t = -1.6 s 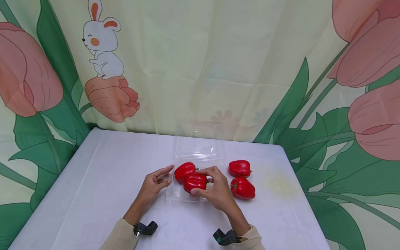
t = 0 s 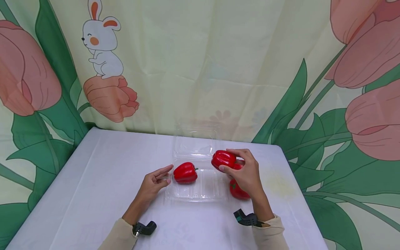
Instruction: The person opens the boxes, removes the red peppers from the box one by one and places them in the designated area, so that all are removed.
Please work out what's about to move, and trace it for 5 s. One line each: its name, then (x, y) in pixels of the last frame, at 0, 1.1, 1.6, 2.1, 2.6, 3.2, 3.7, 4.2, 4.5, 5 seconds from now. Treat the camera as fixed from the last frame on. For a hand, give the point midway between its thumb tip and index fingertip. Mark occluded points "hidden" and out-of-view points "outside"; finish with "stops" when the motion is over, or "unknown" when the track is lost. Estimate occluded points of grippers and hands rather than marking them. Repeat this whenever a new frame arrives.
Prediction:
red bell pepper: (224, 160) (248, 156) (258, 158) (265, 161) (266, 165) (265, 168) stops
right hand: (227, 158) (253, 154) (264, 155) (271, 157) (272, 161) (269, 165) (267, 166) (267, 167) (267, 167) (268, 162)

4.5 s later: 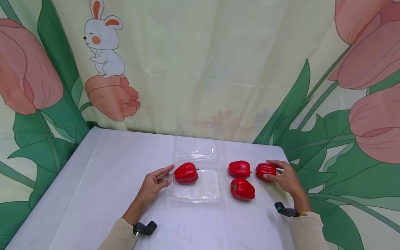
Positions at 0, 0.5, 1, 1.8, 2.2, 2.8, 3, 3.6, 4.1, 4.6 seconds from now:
right hand: (269, 169) (270, 164) (266, 159) (254, 156) (248, 157) (232, 162) (227, 163) (214, 165) (205, 166) (197, 169)

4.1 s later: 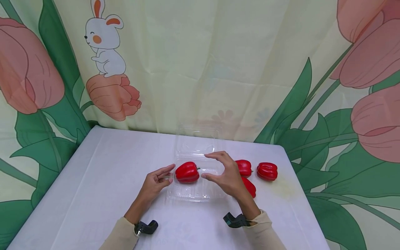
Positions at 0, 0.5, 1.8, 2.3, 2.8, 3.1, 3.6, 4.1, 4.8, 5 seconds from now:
red bell pepper: (188, 172) (188, 172) (187, 173) (186, 173) (188, 172) (189, 170) (193, 167) (198, 163) (209, 160) (213, 158)
right hand: (206, 166) (198, 169) (189, 171) (187, 172) (189, 170) (191, 168) (195, 165) (200, 161) (212, 158) (216, 157)

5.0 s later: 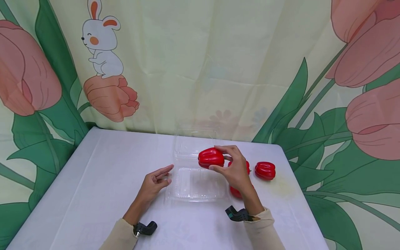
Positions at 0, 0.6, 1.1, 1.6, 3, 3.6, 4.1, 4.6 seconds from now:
red bell pepper: (211, 158) (221, 158) (233, 162) (241, 165) (270, 179) (272, 185) (271, 187) (270, 188)
right hand: (215, 156) (226, 157) (238, 160) (246, 164) (276, 178) (278, 183) (277, 186) (276, 186)

